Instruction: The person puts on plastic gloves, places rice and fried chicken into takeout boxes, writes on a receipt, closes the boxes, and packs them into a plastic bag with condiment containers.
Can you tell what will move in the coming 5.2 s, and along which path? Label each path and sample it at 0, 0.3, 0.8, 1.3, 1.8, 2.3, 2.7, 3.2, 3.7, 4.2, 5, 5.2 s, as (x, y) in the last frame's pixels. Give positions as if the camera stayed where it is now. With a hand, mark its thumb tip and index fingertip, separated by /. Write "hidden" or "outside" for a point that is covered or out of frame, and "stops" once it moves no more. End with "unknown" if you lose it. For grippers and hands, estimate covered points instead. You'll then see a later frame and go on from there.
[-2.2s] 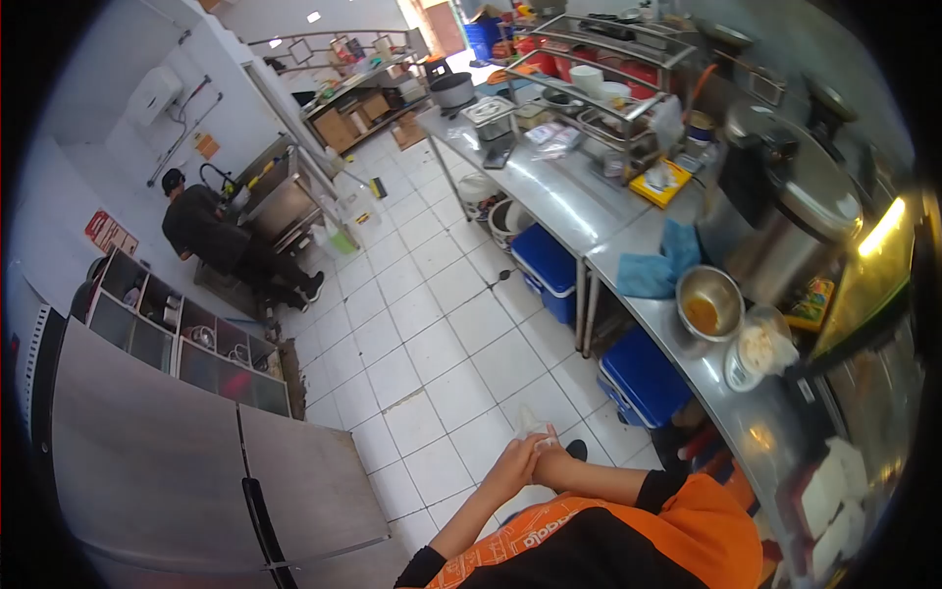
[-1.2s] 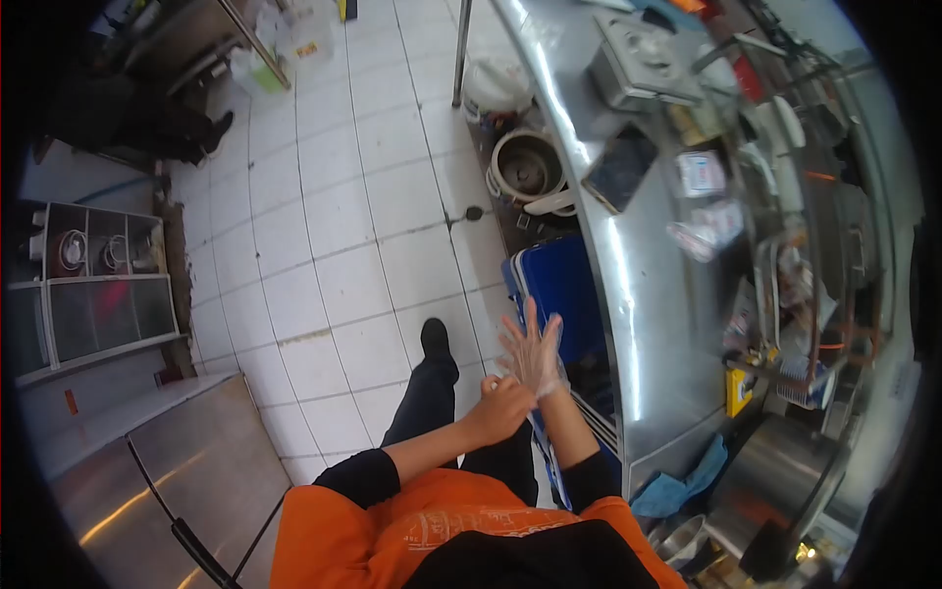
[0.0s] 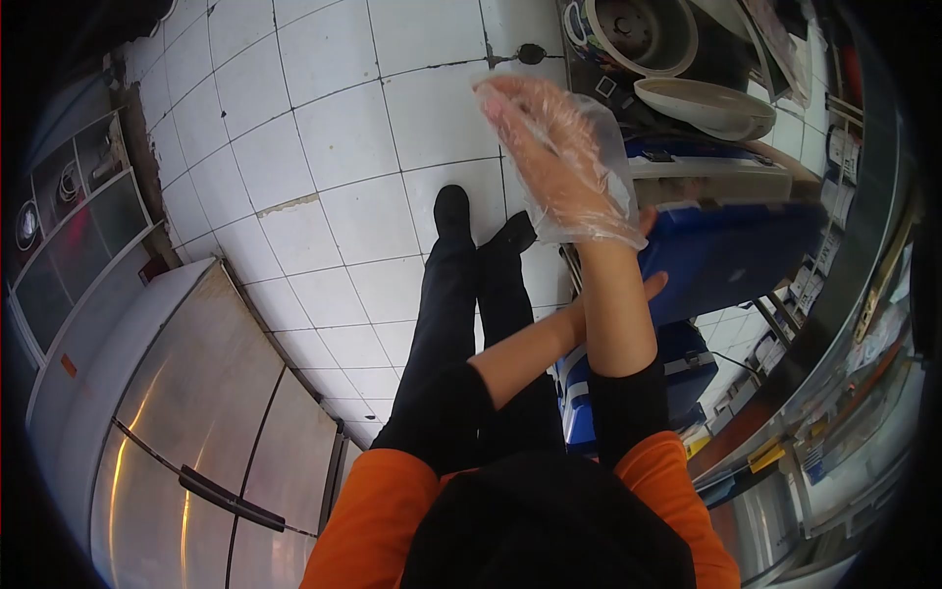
blue cooler lid: (721, 258) (717, 358) (743, 363) (743, 363) (743, 363) hidden hidden hidden hidden hidden hidden hidden
wrapped white rice ball: hidden hidden hidden (630, 240) (623, 206) (637, 266) (498, 478) (485, 537) (565, 557) (595, 567) (600, 541) (600, 541)
wrapped white rice ball: hidden hidden hidden hidden (619, 228) (631, 288) (514, 477) (446, 539) (469, 529) (564, 575) (590, 546) (589, 542)
left hand: (669, 278)/(647, 216) (647, 372)/(650, 355) (583, 337)/(600, 338) (481, 273)/(493, 271) (448, 277)/(452, 273) (468, 305)/(473, 298) (528, 467)/(528, 454) (498, 548)/(501, 539) (563, 564)/(577, 558) (590, 568)/(599, 570) (578, 558)/(584, 559) (579, 553)/(587, 555)
right hand: (487, 106)/(494, 92) (672, 57)/(605, 17) (622, 232)/(632, 208) (624, 234)/(648, 219) (620, 236)/(609, 209) (661, 308)/(651, 280) (539, 512)/(521, 482) (444, 558)/(451, 546) (470, 545)/(473, 535) (563, 580)/(560, 586) outside outside

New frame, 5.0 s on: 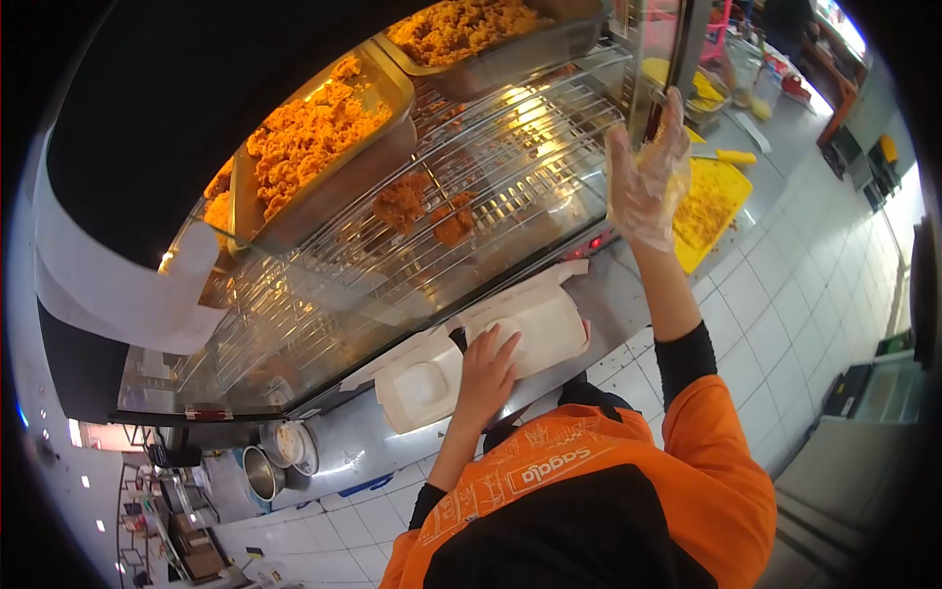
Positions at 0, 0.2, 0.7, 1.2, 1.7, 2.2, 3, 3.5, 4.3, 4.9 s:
round fried chicken piece: hidden hidden hidden (481, 142) (580, 299) (576, 267) (520, 178) stops
fried chicken drumstick: hidden hidden hidden hidden hidden hidden hidden (558, 92) (584, 130) (540, 325)
left hand: (515, 369)/(517, 339) (521, 356)/(522, 324) (475, 385)/(474, 367) (448, 434)/(454, 422) (475, 413)/(488, 399) (462, 434)/(470, 425) (468, 416)/(476, 404) (462, 423)/(469, 411) (462, 417)/(469, 406) (505, 359)/(506, 335)
right hand: (622, 128)/(671, 96) (606, 174)/(629, 129) (479, 173)/(469, 159) (493, 168)/(478, 149) (617, 257)/(577, 253) (609, 229)/(569, 233) (529, 118)/(535, 93) (526, 105)/(521, 93) (580, 97)/(570, 98) (535, 342)/(523, 322)

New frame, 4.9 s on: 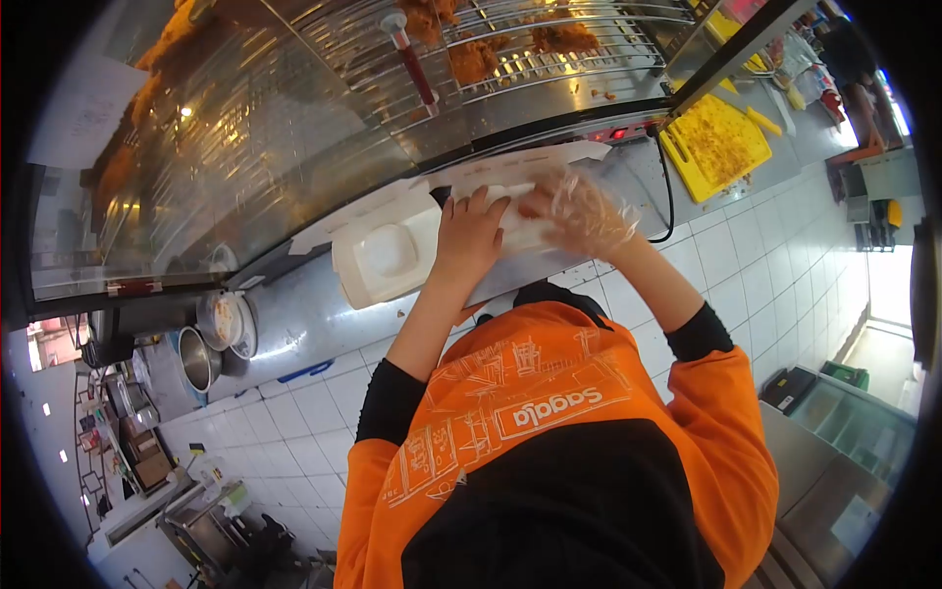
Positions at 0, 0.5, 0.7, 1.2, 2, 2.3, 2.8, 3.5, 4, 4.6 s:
wrapped white rice ball: (387, 250) (389, 251) (392, 248) (399, 244) (398, 239) (477, 257) (645, 192) (795, 143) (835, 174) (870, 174)
wrapped white rice ball: (494, 211) (494, 211) (493, 214) (482, 215) (478, 216) (590, 243) (769, 273) (836, 140) (854, 135) hidden
red and white takeout box: (389, 253) (393, 248) (395, 244) (405, 239) (405, 231) (493, 238) (667, 190) (803, 152) (836, 172) (871, 175)
red and white takeout box: (515, 214) (525, 216) (524, 205) (509, 207) (508, 194) (606, 227) (760, 272) (822, 142) (795, 87) (795, 87)
fried chicken drumstick: (542, 203) (548, 234) (546, 224) (531, 223) (527, 216) (631, 264) (784, 306) (855, 161) (856, 136) hidden
left hand: (497, 232)/(504, 203) (368, 282)/(345, 258) (345, 288)/(329, 271) (336, 270)/(340, 264) (352, 256)/(340, 248) (454, 275)/(440, 257) (663, 173)/(663, 146) (821, 132)/(817, 119) (855, 164)/(853, 156) (880, 160)/(877, 155)
right hand: (540, 218)/(531, 191) (587, 222)/(604, 196) (584, 224)/(599, 211) (575, 237)/(569, 216) (564, 193)/(572, 177) (663, 261)/(660, 243) (789, 306)/(785, 296) (845, 163)/(844, 163) (873, 192)/(864, 187) (891, 186)/(887, 183)

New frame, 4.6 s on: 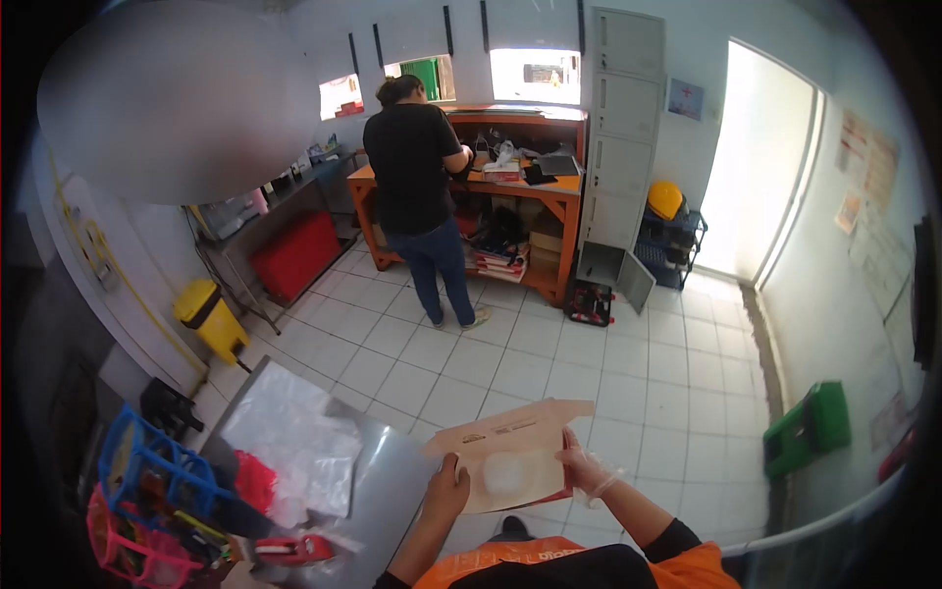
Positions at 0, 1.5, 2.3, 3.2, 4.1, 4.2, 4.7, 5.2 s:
wrapped white rice ball: (505, 474) (275, 255) (179, 368) (98, 452) hidden hidden hidden hidden
red and white takeout box: (512, 464) (279, 250) (171, 373) (94, 458) hidden hidden hidden hidden
left hand: (465, 472)/(457, 459) (277, 257)/(269, 261) (177, 367)/(179, 374) (96, 447)/(100, 457) unknown
right hand: (551, 456)/(552, 432) (288, 227)/(285, 238) (160, 309)/(163, 329) (64, 387)/(63, 398) unknown

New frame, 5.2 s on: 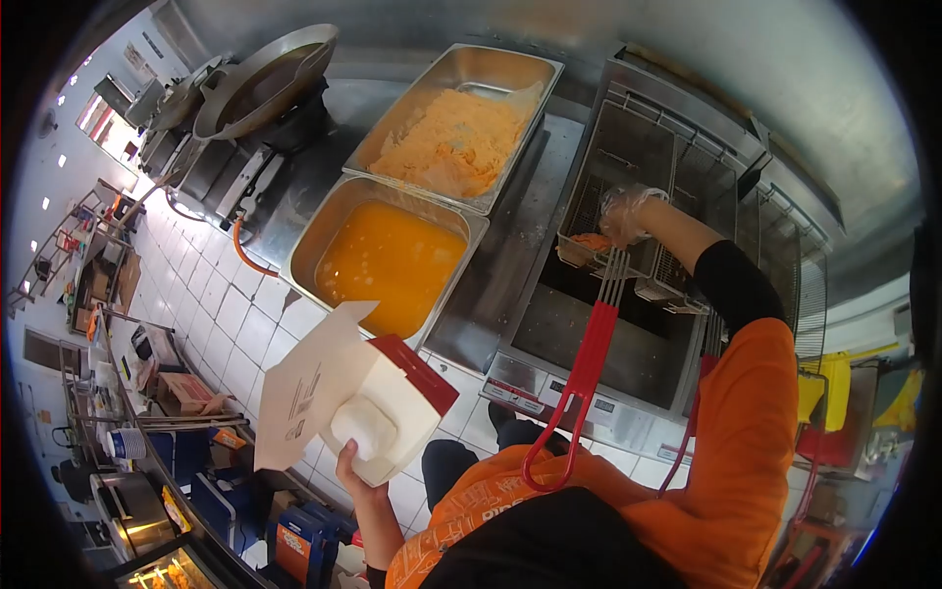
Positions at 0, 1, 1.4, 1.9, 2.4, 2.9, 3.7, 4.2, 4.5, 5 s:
wrapped white rice ball: (361, 427) (367, 451) outside outside hidden hidden hidden hidden hidden hidden
red and white takeout box: (368, 408) (385, 424) outside outside hidden hidden hidden hidden hidden hidden
long fried chicken piece: (592, 241) (665, 198) (446, 574) outside outside outside outside hidden hidden hidden
left hand: (350, 441)/(350, 420) (359, 426)/(368, 395) (339, 522)/(330, 463) outside/(455, 588) outside outside outside unknown
right hand: (619, 240)/(627, 234) (698, 211)/(725, 194) outside/(472, 582) outside outside outside unknown

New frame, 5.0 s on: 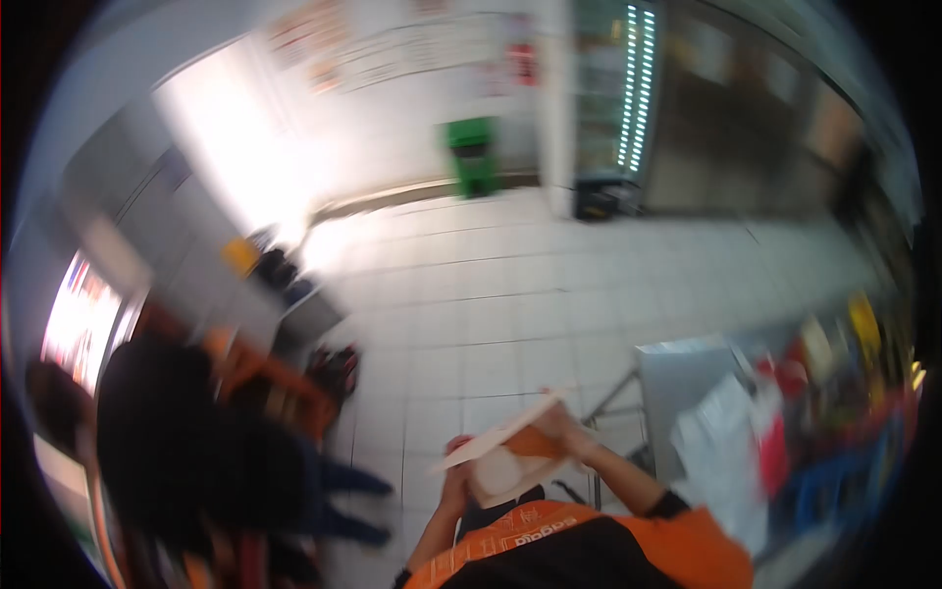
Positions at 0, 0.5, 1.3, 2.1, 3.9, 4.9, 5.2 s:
wrapped white rice ball: (497, 471) (529, 265) (784, 216) (851, 279) (891, 215) hidden hidden
red and white takeout box: (512, 454) (531, 298) (776, 292) (839, 340) stops
long fried chicken piece: (533, 443) (549, 312) (772, 298) (832, 340) stops
white paper receipt: hidden hidden hidden hidden (912, 227) (884, 247) (883, 262)
left hand: (472, 463)/(466, 439) (502, 272)/(513, 274) (727, 190)/(731, 205) (809, 181)/(810, 188) unknown
right hand: (555, 404)/(545, 399) (570, 271)/(563, 275) (784, 287)/(780, 292) (835, 315)/(838, 328) (813, 218)/(812, 208) (729, 219)/(718, 204) (738, 256)/(725, 249)

